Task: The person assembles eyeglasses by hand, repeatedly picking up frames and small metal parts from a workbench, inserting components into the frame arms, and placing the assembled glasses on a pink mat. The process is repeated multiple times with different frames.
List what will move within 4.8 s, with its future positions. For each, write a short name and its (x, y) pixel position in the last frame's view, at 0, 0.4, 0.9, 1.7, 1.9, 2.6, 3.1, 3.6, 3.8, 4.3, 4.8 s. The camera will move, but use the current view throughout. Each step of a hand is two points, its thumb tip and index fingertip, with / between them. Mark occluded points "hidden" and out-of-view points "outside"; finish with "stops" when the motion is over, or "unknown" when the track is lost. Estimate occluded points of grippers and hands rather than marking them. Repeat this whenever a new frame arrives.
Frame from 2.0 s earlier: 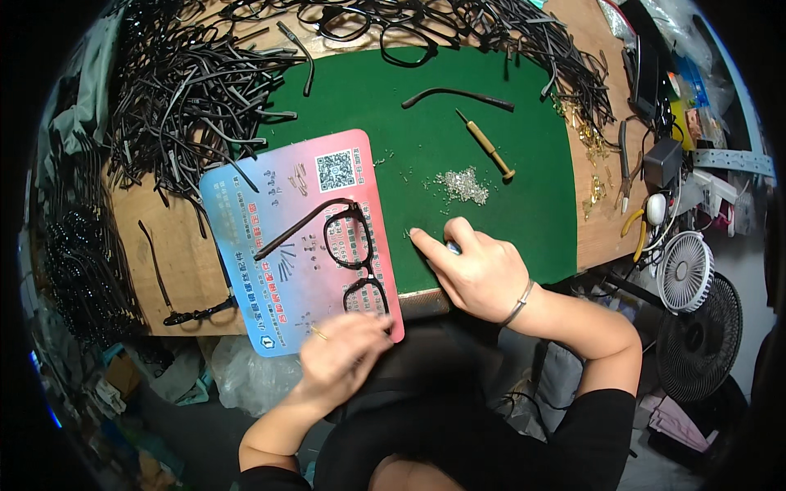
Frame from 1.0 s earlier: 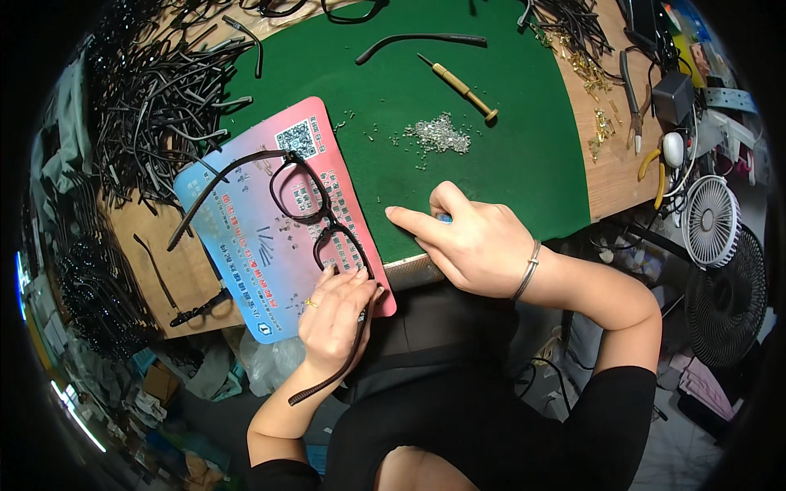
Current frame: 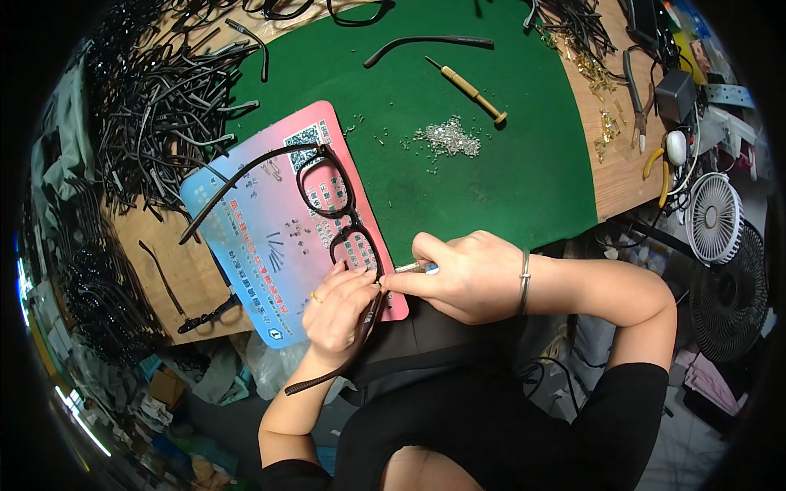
black eyeglass frame: (349, 217) (358, 213) (336, 234) (224, 304) (225, 312) stops
black temple arm: (349, 358) (367, 346) (359, 283) (162, 288) stops
brass screwdriver with blue cap: (418, 268) (422, 265) (444, 237) (432, 221) (433, 217) (548, 77) (567, 73) (461, 250) (465, 251) (442, 249) (480, 208)
black temple arm: hidden hidden hidden hidden hidden (215, 229) (343, 300) (391, 348) (385, 359) (403, 326) (374, 295)
left hand: (380, 287)/(374, 285) (381, 288)/(378, 286) (393, 290)/(393, 283) (244, 280)/(228, 280) (211, 244)/(202, 242) (227, 245)/(210, 215) (338, 288)/(344, 257) (412, 311)/(432, 294) (414, 313)/(436, 299) (423, 316)/(439, 307) (383, 285)/(392, 255)
right hand: (431, 289)/(393, 280) (429, 284)/(386, 265) (446, 256)/(424, 221) (440, 235)/(423, 207) (439, 235)/(421, 207) (547, 87)/(551, 83) (556, 95)/(555, 86) (442, 290)/(439, 275) (451, 291)/(446, 277) (434, 307)/(426, 285) (474, 235)/(464, 193)

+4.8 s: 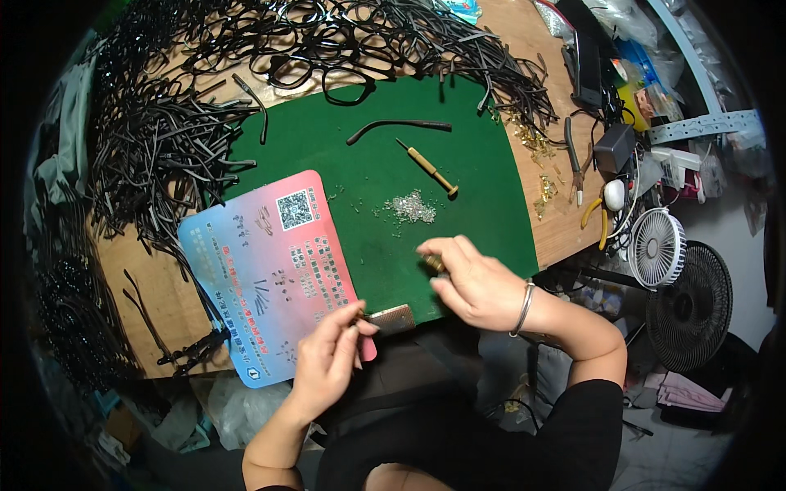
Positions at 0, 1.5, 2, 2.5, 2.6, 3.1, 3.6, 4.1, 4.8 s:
brass screwdriver with blue cap: (436, 264) hidden (374, 307) (379, 306) (407, 282) (423, 271) (500, 112) (519, 123) (404, 280)
black temple arm: (348, 338) hidden hidden hidden (337, 319) (338, 341) (341, 365) (343, 389) hidden
black temple arm: (397, 123) (397, 123) (397, 123) (397, 123) (397, 123) (394, 125) (416, 145) (358, 316) (368, 343)
left hand: (355, 329)/(363, 304) (353, 306)/(347, 288) (353, 306)/(348, 285) (348, 304)/(346, 280) (349, 300)/(343, 270) (425, 132)/(418, 114) (421, 151)/(419, 120) (372, 306)/(383, 294) (381, 335)/(393, 316)
right hand: (431, 287)/(423, 253) (387, 320)/(363, 301) (377, 317)/(362, 301) (391, 316)/(376, 293) (410, 300)/(399, 274) (419, 286)/(413, 266) (493, 130)/(498, 126) (499, 139)/(507, 143) (390, 321)/(395, 308)

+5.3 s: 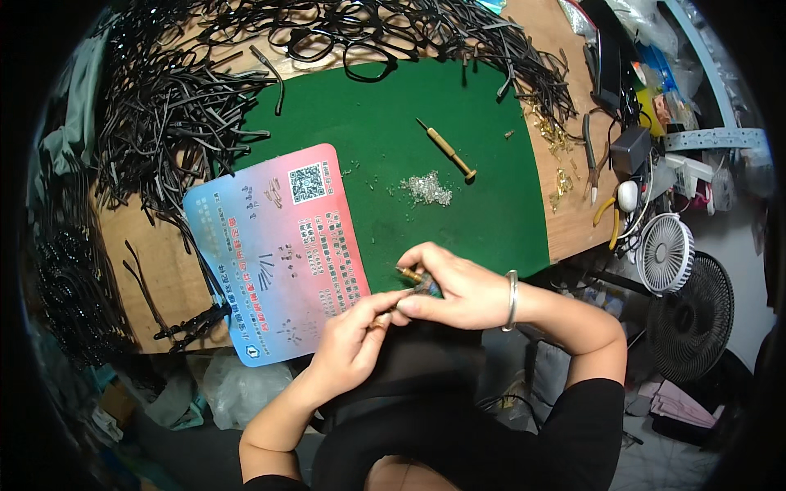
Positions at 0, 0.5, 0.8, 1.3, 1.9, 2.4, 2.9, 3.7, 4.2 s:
brass screwdriver with blue cap: (416, 279) (454, 231) (452, 235) (449, 234) (452, 230) (454, 226) (429, 246) (385, 280) (375, 278)
black temple arm: (378, 323) (349, 288) (341, 296) (337, 293) (342, 296) (349, 296) (337, 289) (347, 285) (350, 286)
left hand: (379, 319)/(396, 292) (354, 286)/(362, 260) (348, 293)/(355, 269) (348, 290)/(354, 268) (351, 293)/(356, 270) (354, 296)/(359, 272) (350, 282)/(355, 263) (350, 283)/(352, 255) (351, 284)/(352, 252)
right hand: (409, 300)/(411, 262) (443, 251)/(425, 220) (443, 253)/(422, 222) (442, 249)/(418, 222) (442, 245)/(429, 217) (441, 243)/(427, 210) (432, 250)/(412, 224) (394, 300)/(369, 263) (376, 285)/(367, 273)

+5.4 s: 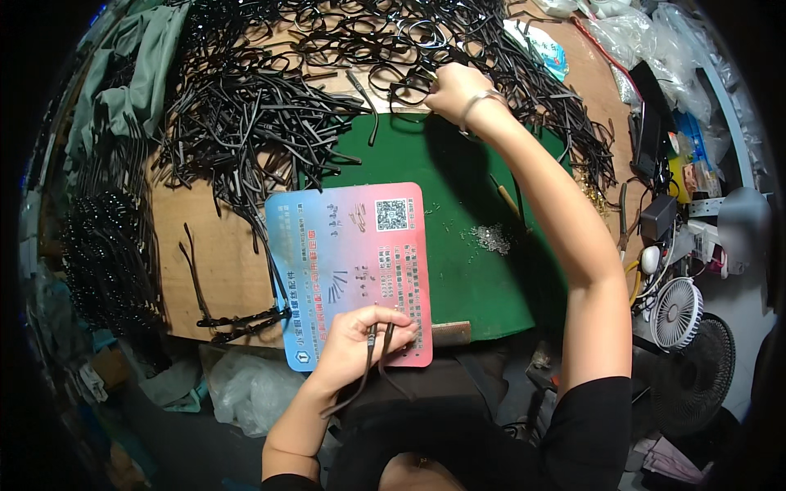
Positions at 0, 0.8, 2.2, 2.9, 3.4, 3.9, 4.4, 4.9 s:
brass screwdriver with blue cap: (430, 75) hidden (469, 293) (456, 297) (447, 300) (443, 286) (438, 272) (470, 267)
black temple arm: (365, 374) (414, 346) (413, 337) (419, 342) (416, 343) (419, 341) (418, 318) (338, 336)
black temple arm: (382, 366) (350, 310) (344, 337) (347, 337) (350, 328) (354, 302) (335, 305) (356, 250)
black eyeglass frame: (411, 93) (423, 345) (403, 348) (398, 348) (398, 348) (400, 348) (391, 319) (395, 303)
left hand: (403, 331)/(404, 315) (407, 299)/(409, 293) (396, 304)/(398, 296) (388, 305)/(399, 295) (386, 303)/(399, 293) (379, 299)/(398, 287) (383, 280)/(388, 267) (361, 299)/(362, 274)
right hand: (433, 103)/(443, 99) (441, 367)/(439, 364) (464, 304)/(445, 277) (452, 321)/(433, 300) (433, 322)/(414, 302) (433, 314)/(421, 294) (442, 292)/(444, 270) (472, 286)/(470, 259)

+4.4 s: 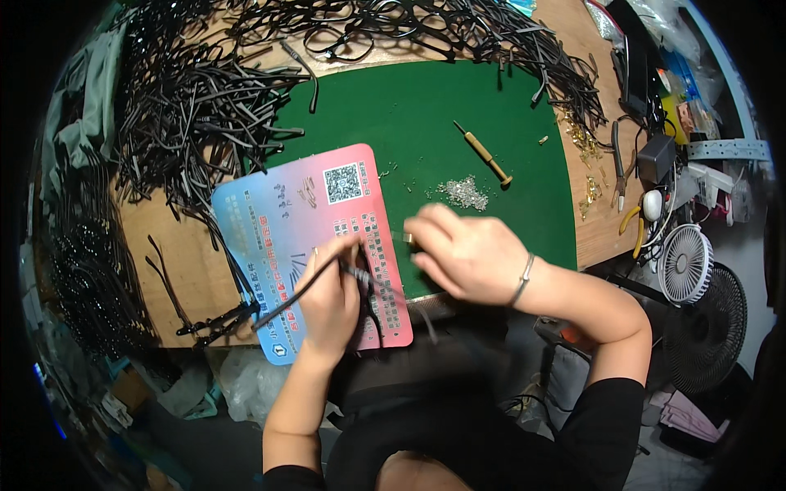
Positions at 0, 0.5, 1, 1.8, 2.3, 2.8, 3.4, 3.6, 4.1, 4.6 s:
brass screwdriver with blue cap: (410, 238) (447, 228) (461, 230) (460, 231) (422, 303) (418, 313) (423, 312) (422, 311) (420, 313) (415, 317)
black temple arm: (395, 292) (307, 324) (378, 407) (337, 394) (339, 376) (349, 388) (347, 389) (353, 385) (343, 390) (345, 389)
black temple arm: (303, 290) (314, 227) (295, 232) (268, 206) (270, 203) (265, 208) (268, 203) stops
black eyeglass frame: (366, 297) (365, 279) (360, 278) (352, 268) (352, 267) (355, 267) stops
left hand: (352, 255)/(355, 239) (327, 279)/(324, 252) (380, 350)/(382, 343) (377, 335)/(375, 332) (380, 330)/(373, 328) (373, 330)/(369, 330) stops
right hand: (418, 260)/(417, 235) (452, 250)/(446, 220) (448, 248)/(431, 217) (444, 245)/(425, 219) (425, 330)/(399, 314) (407, 342)/(393, 327) (417, 335)/(388, 322) (416, 336)/(389, 324) (408, 340)/(393, 326) (411, 337)/(391, 319)

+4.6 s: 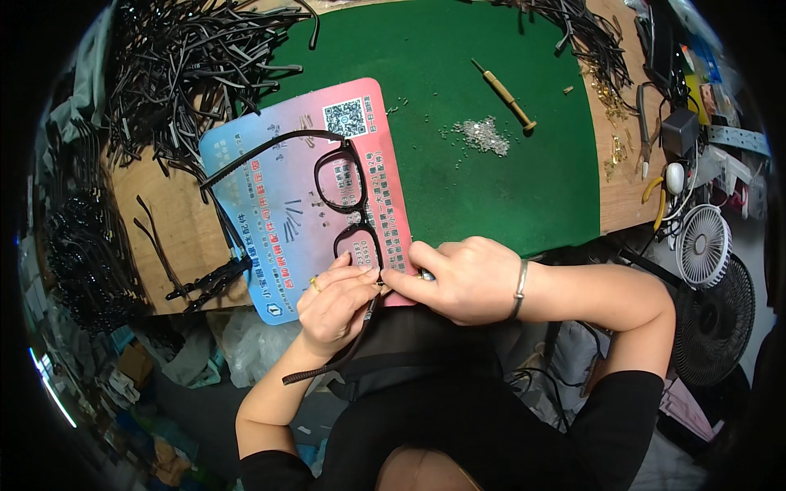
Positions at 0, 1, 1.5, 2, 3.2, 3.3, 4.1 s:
brass screwdriver with blue cap: (425, 274) (451, 228) (453, 223) (465, 215) (467, 225) (475, 222) (463, 205)
black temple arm: (345, 355) (300, 357) (145, 252) (162, 239) stops
black temple arm: (264, 146) (223, 283) (195, 207) (235, 199) stops
black eyeglass frame: (362, 216) (307, 333) (202, 289) (217, 292) stops
left hand: (377, 285)/(375, 286) (380, 371)/(342, 344) (242, 274)/(225, 264) (373, 297)/(361, 253) (381, 291)/(401, 264) (381, 292)/(401, 265) (228, 66)/(216, 56)
right hand: (420, 297)/(398, 276) (456, 243)/(443, 219) (460, 239)/(451, 218) (461, 231)/(459, 210) (475, 251)/(458, 203) (478, 247)/(464, 197) (455, 225)/(458, 198)

